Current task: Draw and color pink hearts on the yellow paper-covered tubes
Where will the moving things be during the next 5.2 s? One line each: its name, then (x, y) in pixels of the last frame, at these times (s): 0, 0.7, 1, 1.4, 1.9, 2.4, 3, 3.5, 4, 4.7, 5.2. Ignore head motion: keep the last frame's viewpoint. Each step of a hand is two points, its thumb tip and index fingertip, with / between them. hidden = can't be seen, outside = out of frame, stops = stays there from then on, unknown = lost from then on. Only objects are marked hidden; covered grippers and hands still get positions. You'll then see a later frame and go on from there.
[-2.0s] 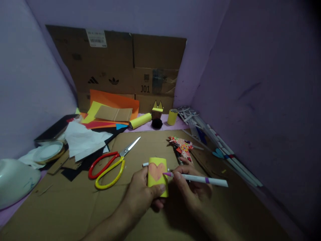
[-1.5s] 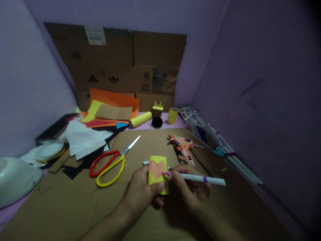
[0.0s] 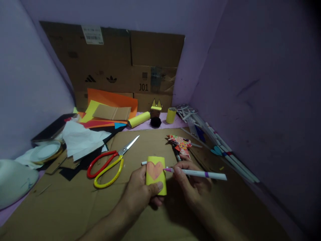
white marker with pink tip: (196, 173) (197, 174) (196, 176) (194, 177) (194, 175) (196, 174) (196, 174) (199, 175) (197, 175) (194, 177) (191, 180)
right hand: (176, 169)/(174, 175) (178, 167)/(175, 172) (175, 169)/(172, 171) (174, 170)/(169, 172) (174, 169)/(171, 171) (177, 166)/(173, 170) (176, 167)/(173, 172) (178, 167)/(176, 173) (178, 168)/(175, 175) (175, 172)/(172, 178) (171, 176)/(168, 183)

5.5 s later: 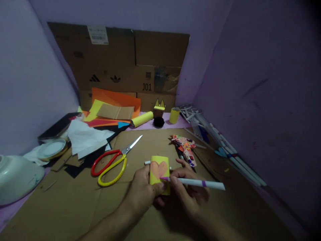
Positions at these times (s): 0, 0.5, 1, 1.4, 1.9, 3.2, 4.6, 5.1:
white marker with pink tip: (193, 182) (194, 180) (203, 176) (200, 177) (197, 180) (191, 186) (192, 185) (210, 175)
left hand: (171, 185)/(165, 176) (171, 184)/(165, 176) (171, 184)/(164, 174) (171, 184)/(165, 174) (171, 184)/(165, 176) (177, 183)/(166, 177) (177, 184)/(167, 177) (170, 184)/(164, 175)
right hand: (173, 178)/(169, 183) (173, 176)/(172, 183) (182, 170)/(179, 176) (179, 171)/(176, 178) (176, 174)/(174, 181) (170, 181)/(167, 184) (170, 180)/(169, 188) (186, 167)/(183, 173)

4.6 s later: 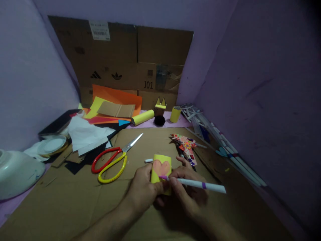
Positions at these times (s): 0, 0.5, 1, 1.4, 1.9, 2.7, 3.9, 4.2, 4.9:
white marker with pink tip: (193, 183) (211, 174) (202, 174) (201, 173) (203, 173) (204, 175) (204, 174) (203, 174) (200, 177)
left hand: (178, 182)/(167, 175) (171, 182)/(165, 174) stops
right hand: (171, 178)/(170, 186) (188, 166)/(184, 171) (181, 167)/(178, 171) (181, 166)/(178, 171) (182, 166)/(180, 172) (182, 168)/(180, 175) (183, 167)/(180, 173) (183, 167)/(180, 173) (178, 170)/(174, 174)

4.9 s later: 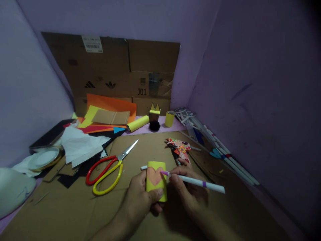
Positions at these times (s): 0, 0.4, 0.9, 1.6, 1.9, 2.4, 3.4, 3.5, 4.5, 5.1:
white marker with pink tip: (193, 181) (203, 181) (204, 178) (195, 185) (194, 185) (195, 187) (192, 190) (194, 189) (189, 190) (196, 183)
right hand: (172, 176)/(169, 180) (180, 169)/(174, 165) (187, 164)/(177, 158) (173, 172)/(168, 177) (172, 174)/(168, 181) (174, 174)/(169, 183) (170, 180)/(166, 187) (171, 178)/(167, 184) (169, 179)/(165, 185) (178, 167)/(174, 161)

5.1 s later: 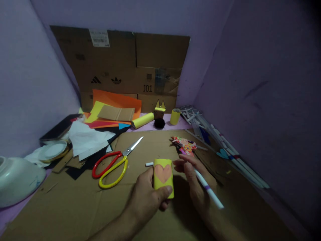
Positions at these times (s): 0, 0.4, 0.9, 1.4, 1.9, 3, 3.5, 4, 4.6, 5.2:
yellow paper-covered tube with pink hearts: (164, 178) (166, 178) (173, 191) (177, 202) (168, 189) (169, 188) (169, 188) (169, 188) (166, 184) (166, 184)
white marker with pink tip: (203, 183) (192, 171) (196, 174) (199, 176) (222, 182) (212, 189) (217, 189) (219, 191) (204, 173) (200, 175)
left hand: (173, 187)/(168, 177) (172, 191)/(171, 177) (181, 198)/(174, 174) (177, 210)/(187, 206) (172, 195)/(174, 190) (177, 196)/(174, 191) (178, 197)/(175, 194) (177, 195)/(175, 193) (171, 191)/(172, 190) (172, 190)/(172, 188)
right hand: (184, 166)/(180, 159) (176, 164)/(174, 157) (177, 171)/(179, 164) (183, 182)/(179, 169) (208, 168)/(189, 172) (188, 176)/(184, 186) (193, 174)/(190, 188) (195, 175)/(190, 187) (190, 168)/(188, 171) (186, 170)/(186, 175)

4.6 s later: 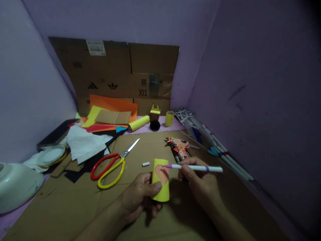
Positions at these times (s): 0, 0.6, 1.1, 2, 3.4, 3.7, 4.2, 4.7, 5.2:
white marker with pink tip: (194, 167) (191, 170) (191, 167) (189, 168) (189, 172) (189, 173) (190, 172) (190, 175) (191, 175)
right hand: (181, 164)/(180, 168) (178, 166)/(178, 171) (179, 165)/(180, 169) (178, 165)/(179, 169) (175, 168)/(176, 174) (175, 169)/(176, 175) (176, 168)/(177, 172) (175, 170)/(176, 177) (177, 170)/(178, 178)

